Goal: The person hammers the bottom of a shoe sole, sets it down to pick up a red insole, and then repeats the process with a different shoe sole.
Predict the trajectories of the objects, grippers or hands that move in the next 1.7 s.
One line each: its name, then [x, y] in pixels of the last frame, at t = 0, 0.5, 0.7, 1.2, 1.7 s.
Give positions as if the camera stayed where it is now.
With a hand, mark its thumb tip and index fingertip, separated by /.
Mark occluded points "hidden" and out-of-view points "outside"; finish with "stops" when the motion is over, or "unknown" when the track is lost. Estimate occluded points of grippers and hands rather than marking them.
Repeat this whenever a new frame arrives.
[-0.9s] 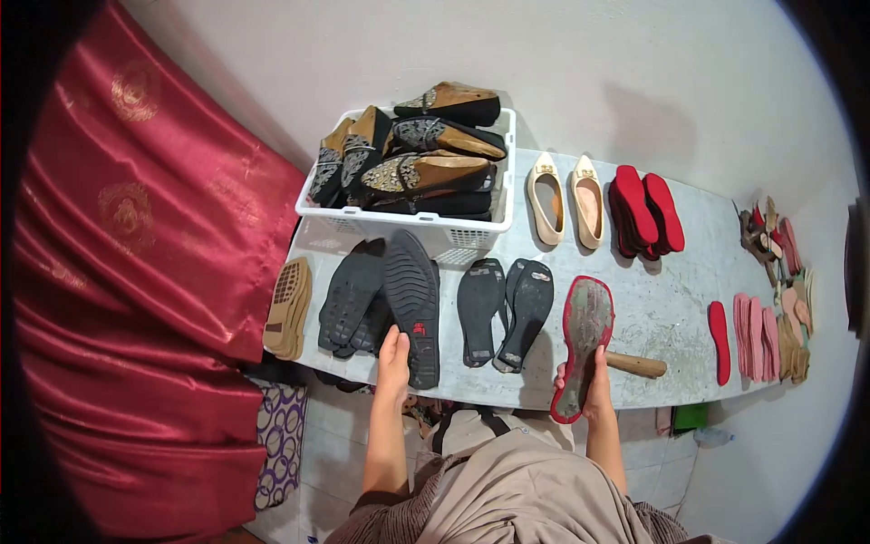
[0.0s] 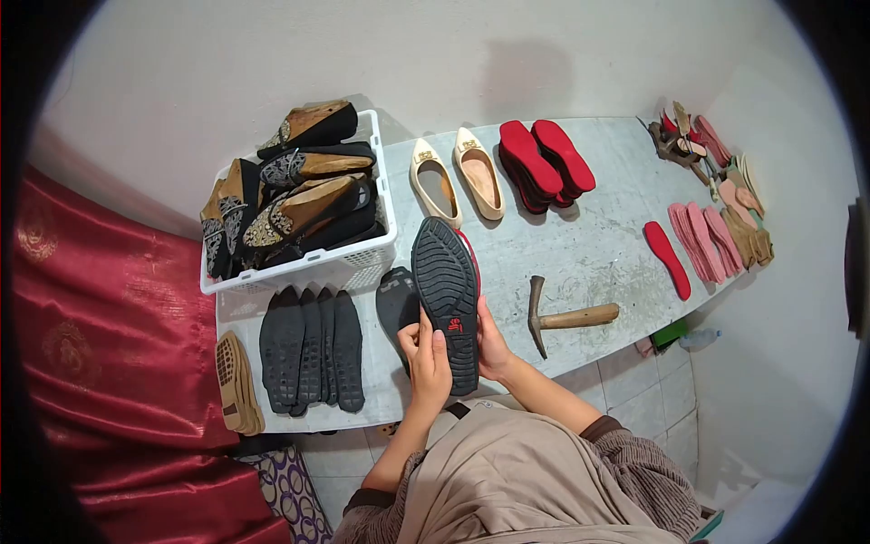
black rubber outsole with red logo: [449, 305] [440, 324] [437, 331] [444, 330] [453, 320]
red shoe with gray unsoled bottom: [465, 296] [446, 310] [440, 321] [446, 321] [456, 314]
left hand: [438, 334]/[422, 306] [391, 307]/[388, 279] [390, 301]/[388, 275] [399, 298]/[390, 263] [445, 303]/[438, 290]
right hand: [485, 294]/[437, 303] [477, 304]/[431, 347] [473, 304]/[425, 348] [467, 303]/[432, 342] [476, 294]/[438, 327]

